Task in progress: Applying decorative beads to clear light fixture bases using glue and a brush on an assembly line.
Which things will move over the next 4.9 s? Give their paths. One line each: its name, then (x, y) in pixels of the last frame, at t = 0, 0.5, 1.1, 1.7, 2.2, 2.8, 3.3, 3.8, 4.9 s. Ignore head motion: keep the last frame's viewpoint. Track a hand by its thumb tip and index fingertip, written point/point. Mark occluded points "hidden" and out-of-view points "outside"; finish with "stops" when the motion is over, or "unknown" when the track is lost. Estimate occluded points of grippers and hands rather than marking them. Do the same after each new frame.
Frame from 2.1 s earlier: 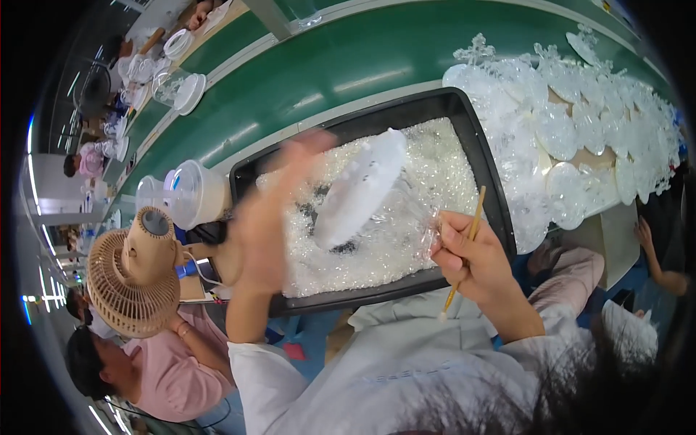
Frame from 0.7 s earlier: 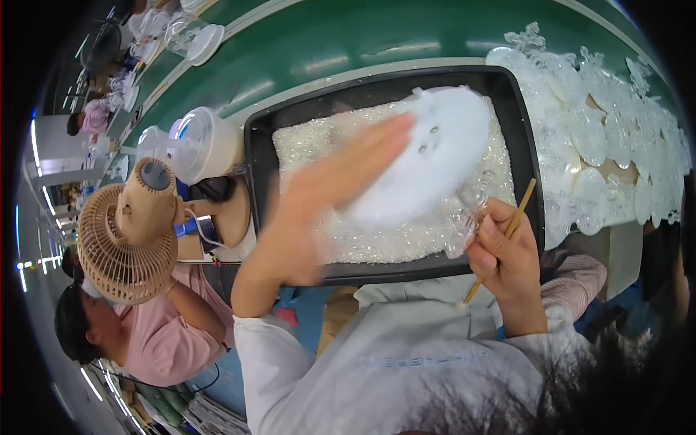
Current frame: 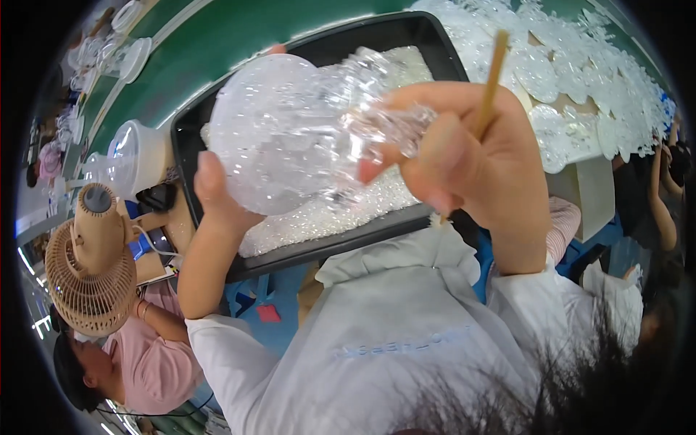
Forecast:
clear cross ornament on round base: (304, 130) (278, 120) (281, 124) (284, 142) (286, 152) (284, 154) (276, 146) stops
thin yellow paintbrush: (476, 125) (556, 195) (413, 199) (414, 202) (420, 195) (426, 192) (466, 173) (421, 197) (418, 216)
left hand: (161, 156)/(270, 51) (166, 98)/(295, 47) (175, 109)/(288, 53) (173, 106)/(293, 59) (167, 114)/(299, 64) (160, 123)/(297, 66) (165, 105)/(289, 62) (167, 113)/(295, 65) (162, 120)/(295, 61)
right hand: (419, 113)/(368, 126) (612, 190)/(533, 131) (392, 222)/(401, 194) (386, 220)/(402, 198) (388, 237)/(413, 194) (393, 199)/(413, 180) (457, 187)/(466, 162) (389, 216)/(405, 195) (385, 240)/(394, 215)

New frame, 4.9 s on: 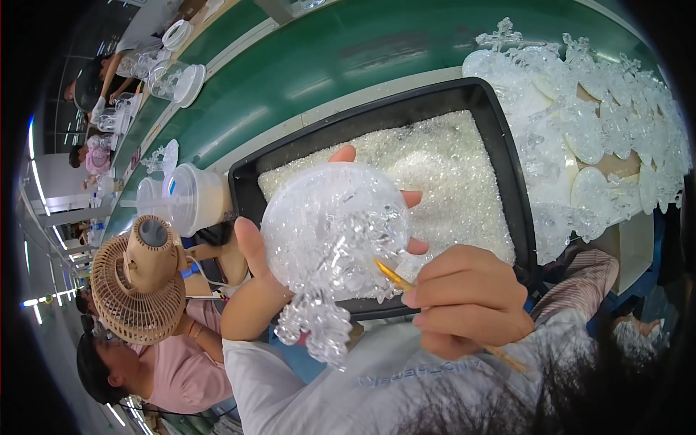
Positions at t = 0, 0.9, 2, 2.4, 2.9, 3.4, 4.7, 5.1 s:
clear cross ornament on round base: (335, 241) (335, 247) (372, 284) (372, 285) (371, 292) (368, 290) (345, 274) (347, 238)
thin yellow paintbrush: (448, 313) (451, 313) (463, 303) (477, 299) (478, 297) (479, 304) (496, 310) (451, 302)
left hand: (226, 207)/(349, 143) (221, 218)/(352, 151) (280, 319)/(398, 196) (278, 317)/(400, 199) (276, 315)/(402, 204) (267, 309)/(398, 204) (234, 242)/(372, 175) (242, 189)/(369, 153)
right hand: (417, 330)/(428, 310) (423, 312)/(432, 312) (450, 321)/(459, 308) (456, 313)/(460, 305) (458, 314)/(461, 306) (455, 325)/(463, 307) (468, 357)/(487, 327) (425, 314)/(439, 305)

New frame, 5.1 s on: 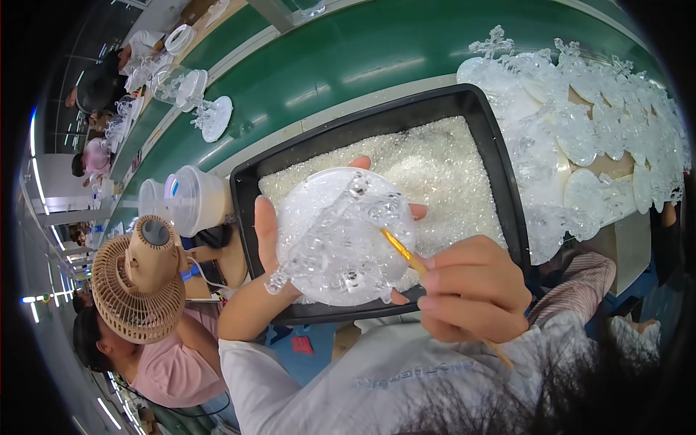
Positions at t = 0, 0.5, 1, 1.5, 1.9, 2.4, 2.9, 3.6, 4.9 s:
clear cross ornament on round base: (345, 236) (347, 237) (348, 237) (338, 234) (339, 211) (361, 210) (356, 220) (351, 222) (315, 199)
thin yellow paintbrush: (444, 295) (440, 295) (439, 301) (451, 302) (441, 316) (413, 324) (405, 318) (404, 322) (487, 304)
left hand: (245, 187)/(366, 156) (254, 189)/(370, 156) (236, 199)/(363, 157) (236, 199)/(359, 151) (252, 219)/(309, 139) (312, 282)/(298, 147) (356, 328)/(262, 152) (343, 324)/(261, 152) (193, 234)/(308, 131)
right hand: (420, 307)/(433, 297) (415, 294)/(423, 288) (417, 311)/(428, 301) (425, 308)/(432, 304) (420, 321)/(426, 316) (401, 326)/(397, 329) (405, 323)/(400, 324) (406, 326)/(400, 326) (470, 340)/(488, 338)

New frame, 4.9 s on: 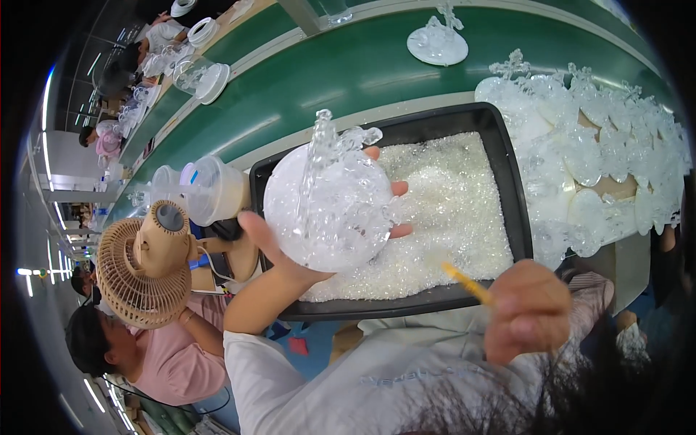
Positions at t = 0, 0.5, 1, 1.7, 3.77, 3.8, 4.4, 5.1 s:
clear cross ornament on round base: (328, 202) (346, 187) (352, 184) (331, 189) (467, 38) stops
thin yellow paintbrush: (495, 303) (408, 315) (404, 313) (406, 312) hidden hidden (466, 205) (469, 224)
clear cross ornament on round base: (437, 42) (437, 42) (437, 42) (437, 42) outside outside (448, 155) (453, 222)
left hand: (219, 221)/(338, 135) (235, 196)/(328, 135) (243, 196)/(319, 133) (228, 196)/(334, 133) (410, 268)/(437, 230) (414, 270)/(442, 233) (380, 227)/(375, 170) (373, 268)/(376, 203)
right hand: (478, 338)/(496, 333) (418, 334)/(406, 334) (397, 314)/(375, 313) (393, 315)/(389, 308) outside outside (446, 197)/(439, 168) (468, 241)/(448, 204)

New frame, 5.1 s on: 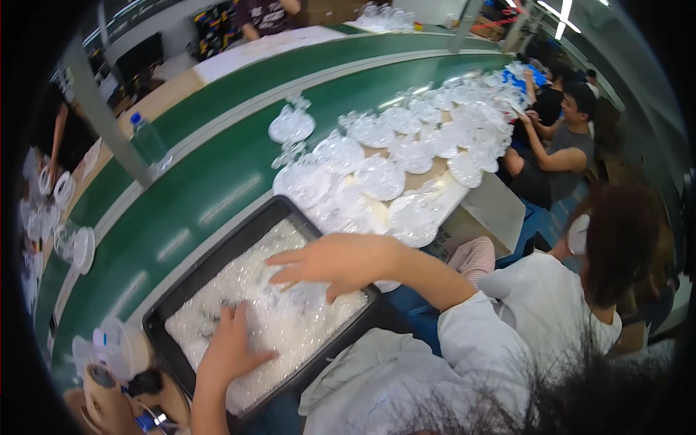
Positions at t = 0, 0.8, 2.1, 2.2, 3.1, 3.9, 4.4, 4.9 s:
thin yellow paintbrush: (310, 283) (321, 296) (350, 327) (347, 321) (359, 308) (356, 313) (360, 314) (354, 311)
clear cross ornament on round base: (294, 288) (292, 295) (283, 289) (286, 291) (284, 290) (283, 299) (283, 299) (266, 299)
left hand: (272, 357)/(245, 307) (285, 341)/(266, 298) (264, 319)/(255, 285) (267, 323)/(261, 288) (246, 356)/(234, 282) (249, 393)/(215, 287) (197, 390)/(197, 298) (236, 360)/(246, 300)
right hand: (319, 295)/(287, 278) (311, 308)/(295, 281) (328, 298)/(318, 290) (333, 294)/(322, 287) (325, 285)/(317, 276) (327, 295)/(318, 285) (327, 295)/(318, 286) (325, 294)/(313, 290)

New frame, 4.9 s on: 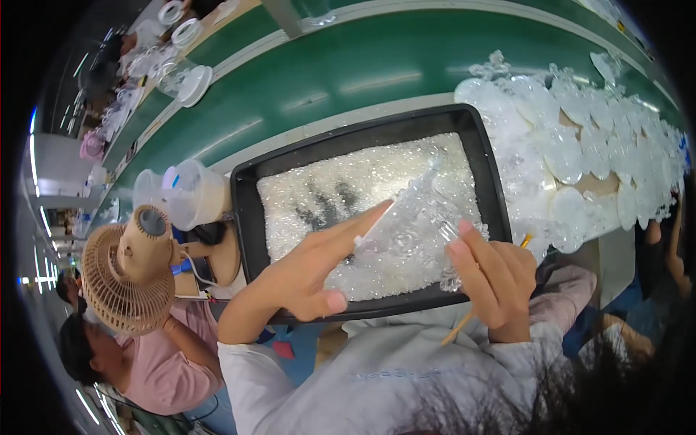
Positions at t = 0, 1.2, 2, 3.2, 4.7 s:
thin yellow paintbrush: (487, 291) (458, 297) (481, 315) (460, 299) (462, 302)
clear cross ornament on round base: (406, 223) (379, 218) (380, 233) (374, 227) hidden
left hand: (335, 289)/(376, 207) (315, 219)/(351, 159) (312, 246)/(335, 173) (312, 227)/(338, 161) unknown
right hand: (468, 251)/(462, 242) (438, 316)/(459, 295) (426, 329)/(438, 295) (426, 323)/(444, 293) (428, 278)/(441, 269)

